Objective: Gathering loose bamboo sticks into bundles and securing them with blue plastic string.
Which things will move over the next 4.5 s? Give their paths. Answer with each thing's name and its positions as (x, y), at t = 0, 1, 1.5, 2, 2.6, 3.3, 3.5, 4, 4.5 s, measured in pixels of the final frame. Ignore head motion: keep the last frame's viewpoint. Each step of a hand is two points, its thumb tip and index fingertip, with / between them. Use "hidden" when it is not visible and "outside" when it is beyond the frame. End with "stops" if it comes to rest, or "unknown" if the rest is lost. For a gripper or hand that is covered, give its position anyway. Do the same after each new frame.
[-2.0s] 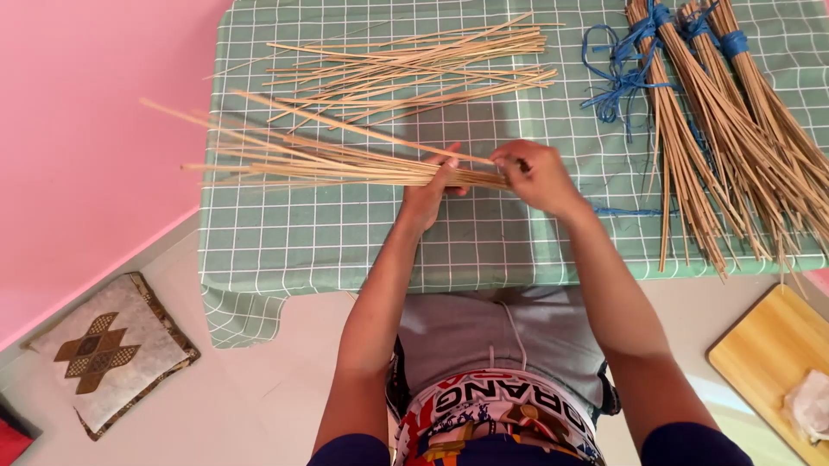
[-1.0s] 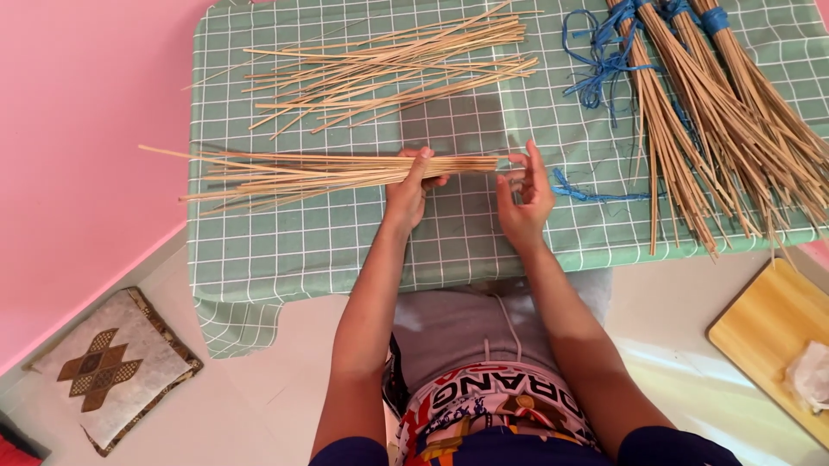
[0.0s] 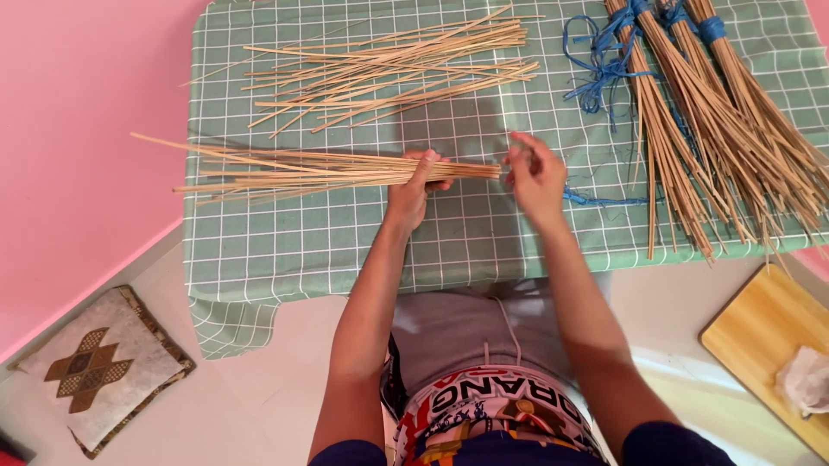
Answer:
single bamboo stick: hidden (435, 81) (380, 154) hidden hidden hidden hidden hidden hidden
left hand: (430, 151)/(433, 158) (431, 151)/(435, 158) (434, 154)/(438, 144) (425, 152)/(431, 149) (431, 153)/(437, 151) (427, 155)/(429, 161) (431, 158)/(432, 162) (422, 151)/(435, 176) (429, 154)/(442, 179)
right hand: (515, 149)/(512, 135) (522, 96)/(522, 99) (496, 159)/(495, 157) (504, 182)/(554, 144) (508, 180)/(548, 142) (472, 198)/(482, 169) (479, 190)/(482, 178) stops

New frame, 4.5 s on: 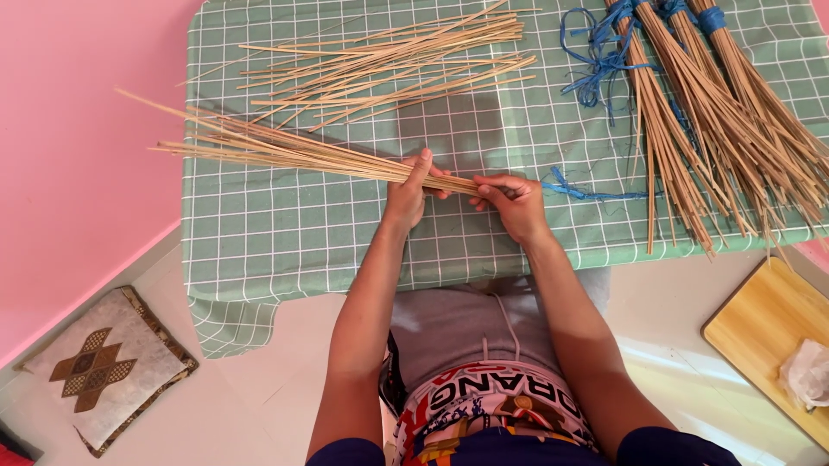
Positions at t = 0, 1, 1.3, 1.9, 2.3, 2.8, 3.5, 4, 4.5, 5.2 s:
single bamboo stick: hidden hidden hidden hidden hidden hidden hidden hidden (428, 97) (436, 67)
left hand: (425, 151)/(438, 175) (417, 146)/(431, 170) (415, 145)/(429, 169) (416, 144)/(430, 168) (417, 145)/(431, 167) (414, 145)/(429, 154) (418, 151)/(440, 157) (421, 147)/(442, 157) (416, 148)/(438, 154) (415, 146)/(437, 150)
right hand: (480, 188)/(477, 177) (463, 180)/(468, 177) (460, 178)/(464, 178) (452, 181)/(453, 182) (450, 180)/(456, 194) (448, 175)/(455, 181) (455, 167)/(448, 161) (454, 173)/(445, 163) (503, 97)/(495, 88) (516, 109)/(518, 106)

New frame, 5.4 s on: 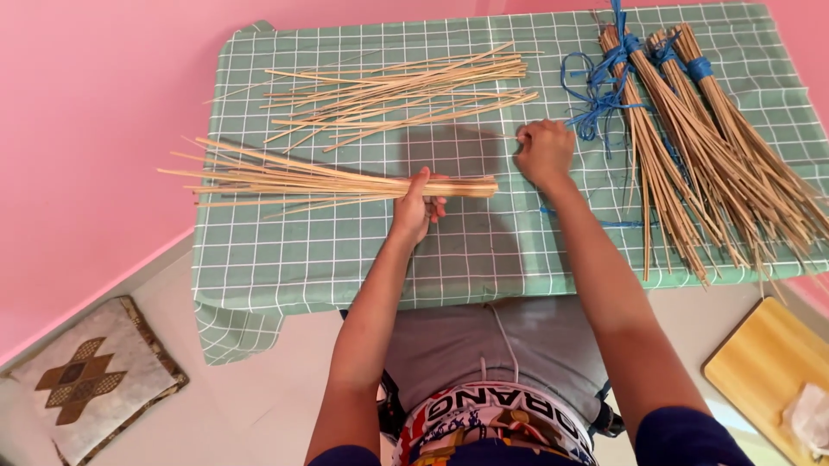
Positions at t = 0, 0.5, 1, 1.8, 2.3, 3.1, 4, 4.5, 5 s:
single bamboo stick: (440, 133) (393, 169) hidden hidden hidden hidden hidden hidden hidden
small bunch of bamboo sticks: hidden hidden (435, 119) (435, 119) (435, 119) (425, 119) (433, 133) (402, 115) hidden
single bamboo stick: hidden hidden hidden hidden hidden hidden (443, 126) (461, 130) (461, 130)
right hand: (519, 139)/(518, 142) (485, 175)/(478, 175) (477, 194)/(539, 157) (490, 188)/(487, 178) (490, 189)/(488, 183) (494, 113)/(491, 99) (534, 122)/(518, 120) (519, 152)/(506, 149) (483, 183)/(478, 183)

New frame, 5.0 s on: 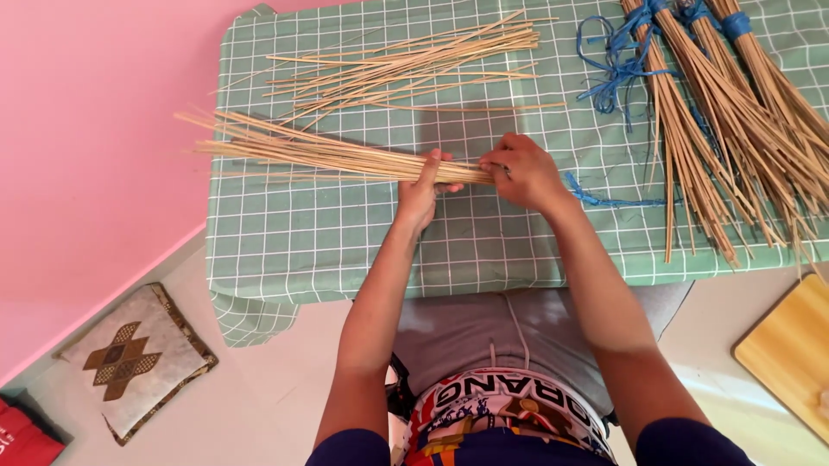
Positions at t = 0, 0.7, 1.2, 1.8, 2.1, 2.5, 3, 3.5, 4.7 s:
left hand: (436, 152)/(444, 153) (414, 147)/(427, 149) (416, 147)/(432, 149) (417, 148)/(435, 149) stops
right hand: (490, 166)/(485, 166) (524, 167)/(563, 130) (517, 172)/(559, 130) (514, 177)/(550, 130) (515, 175)/(557, 130) (516, 177)/(566, 131) (508, 181)/(537, 133) (502, 180)/(560, 129) (508, 179)/(558, 132)

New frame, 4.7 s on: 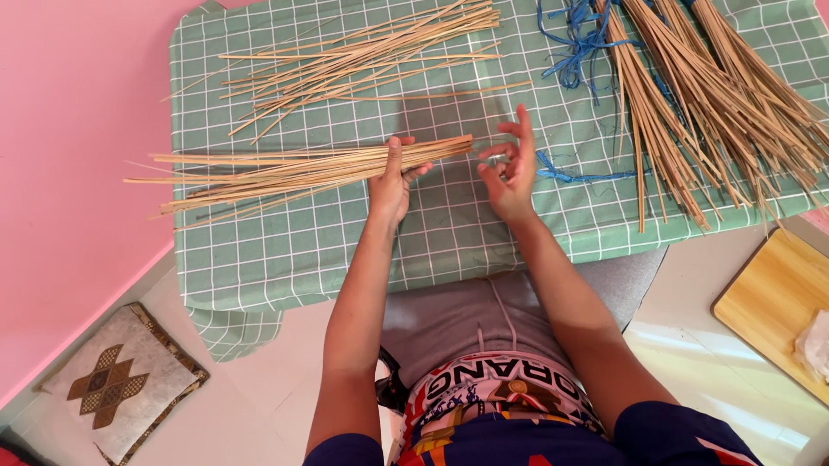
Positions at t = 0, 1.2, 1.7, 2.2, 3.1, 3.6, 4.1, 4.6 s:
left hand: (390, 140)/(409, 139) (385, 138)/(405, 137) (384, 138)/(404, 135) (388, 138)/(407, 137) (392, 138)/(409, 136) (391, 137)/(408, 135) (397, 139)/(412, 140) (402, 144)/(425, 151)
right hand: (481, 162)/(527, 110) (504, 155)/(555, 112) (496, 156)/(538, 112) (498, 155)/(543, 112) (494, 157)/(534, 111) (484, 158)/(532, 109) (445, 167)/(434, 123) (428, 164)/(445, 164)

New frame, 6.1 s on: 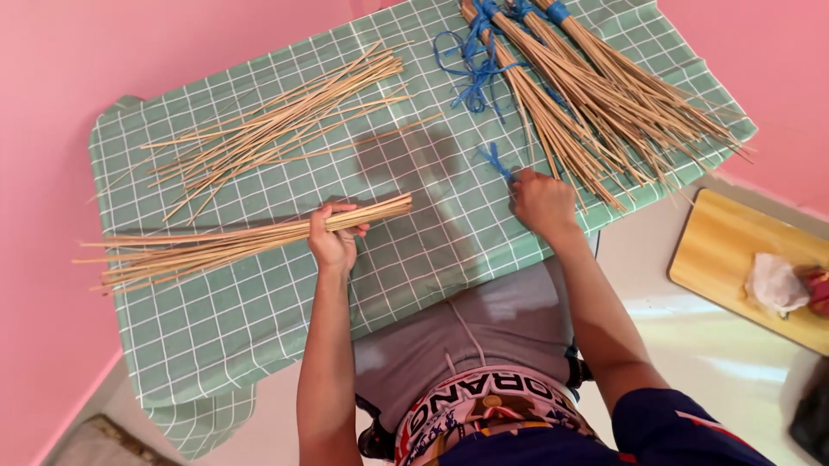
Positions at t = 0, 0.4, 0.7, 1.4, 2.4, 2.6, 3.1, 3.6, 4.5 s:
blue plastic string: (505, 172) (571, 61) (545, 24) (360, 163) (344, 269) (436, 235) stops
bamboo bundle tied with blue string: (536, 101) (536, 101) (536, 101) (536, 101) (536, 101) (536, 101) (545, 105) (550, 107) (575, 87)
right hand: (517, 188)/(529, 190) (563, 93)/(562, 98) (542, 57)/(540, 55) (351, 196)/(346, 190) (417, 196)/(412, 184) (490, 173)/(486, 167) (550, 178)/(535, 164) (544, 168)/(538, 171) (573, 131)/(552, 124)

